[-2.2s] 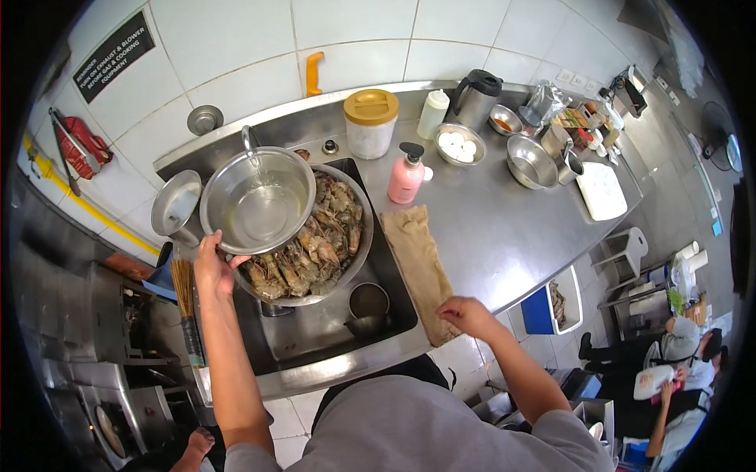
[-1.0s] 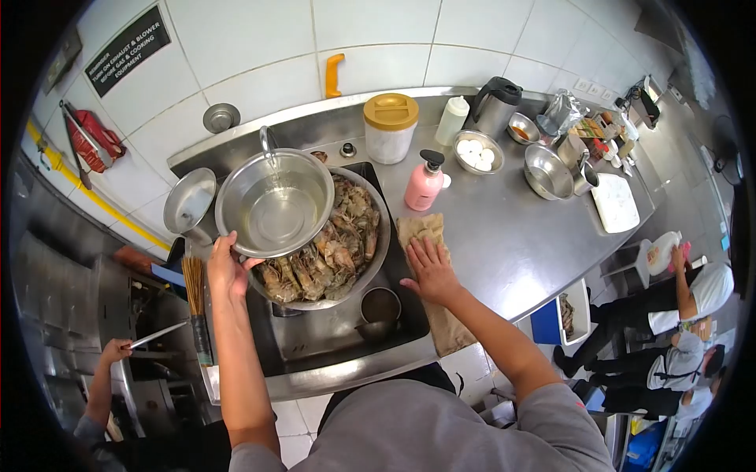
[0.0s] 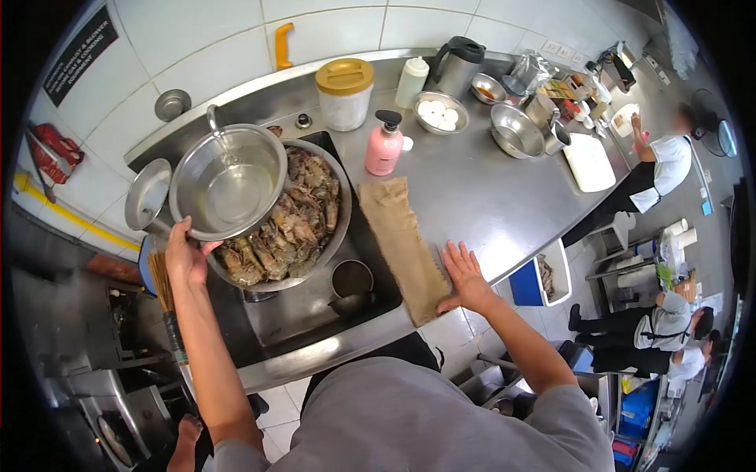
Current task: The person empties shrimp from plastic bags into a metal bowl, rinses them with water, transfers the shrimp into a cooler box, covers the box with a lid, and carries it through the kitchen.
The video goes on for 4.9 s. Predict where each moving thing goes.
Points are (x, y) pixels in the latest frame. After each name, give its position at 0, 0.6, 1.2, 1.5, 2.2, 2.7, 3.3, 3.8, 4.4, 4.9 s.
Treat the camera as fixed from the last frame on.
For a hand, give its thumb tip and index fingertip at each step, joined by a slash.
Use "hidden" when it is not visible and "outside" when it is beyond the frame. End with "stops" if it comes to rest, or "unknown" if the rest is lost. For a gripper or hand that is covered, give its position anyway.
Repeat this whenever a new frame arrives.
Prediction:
steel mixing bowl: (228, 182) (222, 183) (236, 170) (241, 172) (253, 166) (257, 163) (254, 166) (249, 172) (255, 167) (252, 166)
left hand: (186, 214)/(193, 211) (184, 216)/(190, 214) (195, 205)/(203, 201) (197, 203)/(205, 203) (236, 288)/(243, 284) (269, 330)/(267, 327) (280, 333)/(275, 332) stops
right hand: (440, 308)/(445, 250) (435, 273)/(452, 236) (284, 150)/(286, 157) (286, 160)/(285, 163) (303, 159)/(303, 157) (302, 158)/(305, 159) (299, 162)/(300, 160) stops

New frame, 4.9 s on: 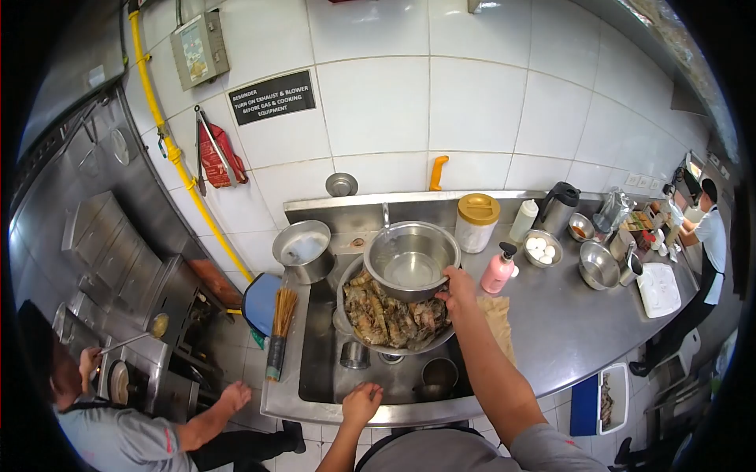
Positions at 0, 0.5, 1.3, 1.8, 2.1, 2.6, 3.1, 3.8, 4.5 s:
steel mixing bowl: (411, 258) (415, 257) (414, 258) (414, 264) (417, 268) (469, 293) (584, 373) (634, 424) (658, 397)
left hand: (381, 388)/(377, 388) (382, 389)/(377, 388) (380, 388)/(375, 387) (381, 389)/(378, 386) (382, 390)/(378, 388) (391, 389)/(388, 387) (476, 389)/(480, 388) (591, 383)/(592, 382) (642, 364)/(640, 359)
right hand: (444, 266)/(445, 267) (446, 265)/(447, 266) (447, 267)/(447, 268) (450, 271)/(449, 273) (453, 277)/(453, 278) (509, 315)/(507, 314) (602, 402)/(601, 402) (633, 447)/(632, 446) (658, 416)/(657, 417)

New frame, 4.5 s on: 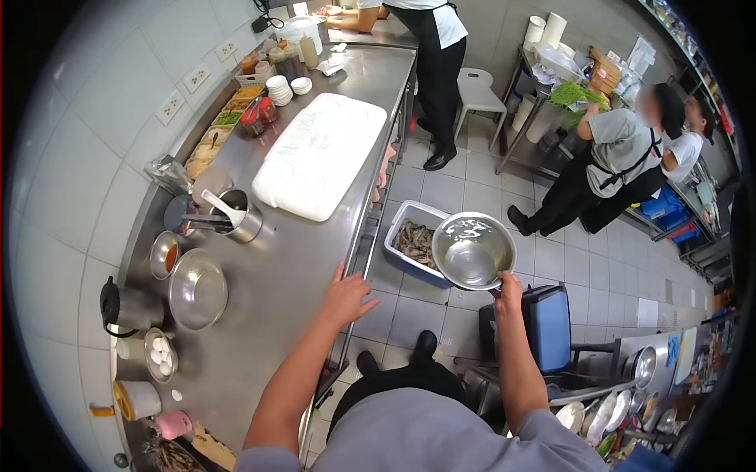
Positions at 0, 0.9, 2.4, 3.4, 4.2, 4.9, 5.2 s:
steel mixing bowl: (474, 250) (464, 233) (507, 258) (457, 235) (478, 229) (483, 215) (473, 204)
right hand: (500, 271)/(501, 271) (488, 239)/(492, 240) (529, 262)/(528, 259) (478, 229)/(476, 224) (493, 216)/(493, 212) (492, 207)/(495, 207) (481, 201)/(484, 200)

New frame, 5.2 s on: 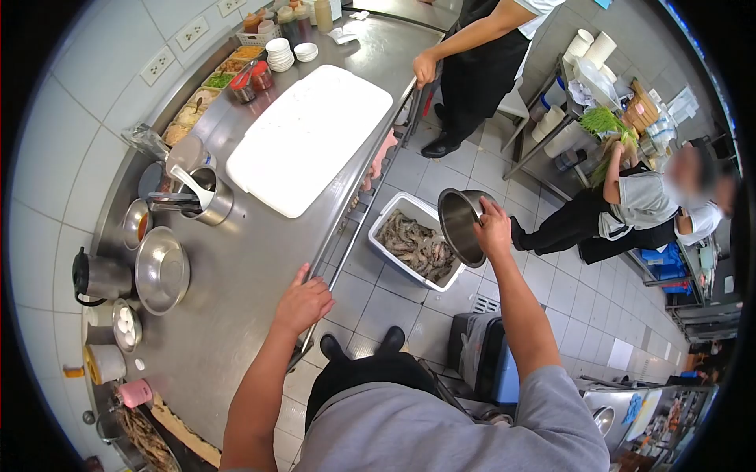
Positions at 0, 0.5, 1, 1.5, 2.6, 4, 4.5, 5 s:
steel mixing bowl: (468, 227) (475, 217) (473, 305) (454, 309) (201, 417) (175, 417) (189, 439) (180, 448)
left hand: (332, 299)/(325, 297) (333, 299)/(326, 297) (333, 299)/(326, 296) (332, 304)/(324, 300) (192, 451)/(193, 439) (139, 468)/(137, 460) (106, 423)/(113, 427) (109, 430)/(115, 431)
right hand: (477, 225)/(481, 225) (488, 233)/(493, 232) (486, 308)/(490, 316) (475, 317)/(478, 318) (220, 400)/(216, 391) (172, 409)/(172, 404) (199, 453)/(200, 448) (190, 460)/(190, 455)

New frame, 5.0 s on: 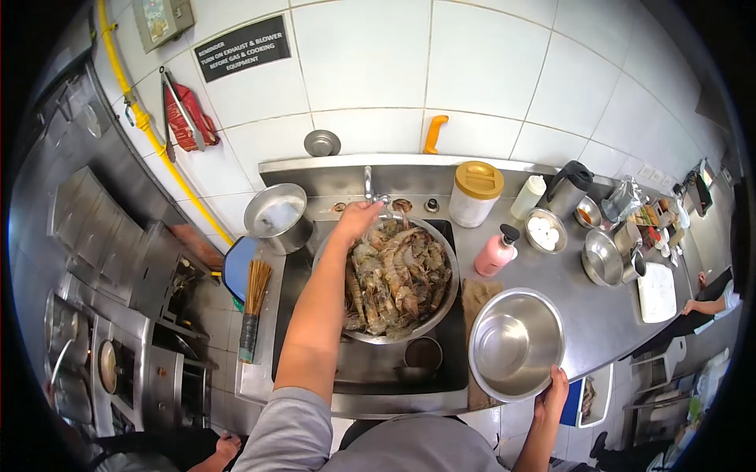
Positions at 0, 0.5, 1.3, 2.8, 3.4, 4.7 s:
piece of raw shrimp: hidden hidden hidden (399, 287) (387, 260) (403, 288)
left hand: (382, 201)/(379, 211) (379, 202)/(384, 213) (388, 206)/(386, 218) (385, 287)/(390, 285) (391, 265)/(389, 251) (402, 286)/(400, 271)

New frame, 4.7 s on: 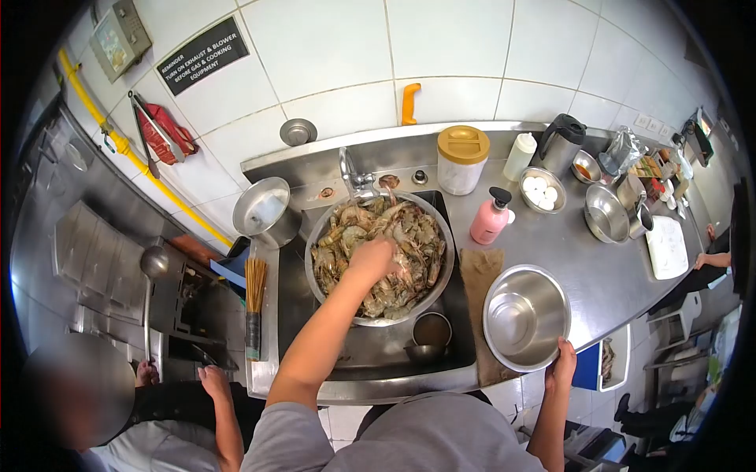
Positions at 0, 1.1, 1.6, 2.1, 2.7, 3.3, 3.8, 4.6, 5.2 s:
steel mixing bowl: (527, 317) (529, 317) (531, 316) (534, 319) (533, 318) (529, 313) (519, 307) (504, 290) (526, 302)
piece of raw shrimp: (396, 267) (350, 284) (228, 309) hidden hidden hidden hidden hidden hidden
left hand: (394, 264)/(391, 249) (343, 291)/(336, 294) (224, 316)/(220, 321) (200, 308)/(202, 311) (228, 298)/(220, 295) (323, 311)/(319, 305) (340, 292)/(340, 285) (358, 165)/(363, 183) (355, 187)/(349, 192)
right hand: (561, 336)/(557, 336) (562, 335)/(555, 332) (563, 332)/(555, 331) (564, 338)/(557, 333) (564, 335)/(559, 331) (561, 329)/(556, 328) (556, 324)/(551, 319) (545, 317)/(542, 314) (561, 328)/(556, 324)

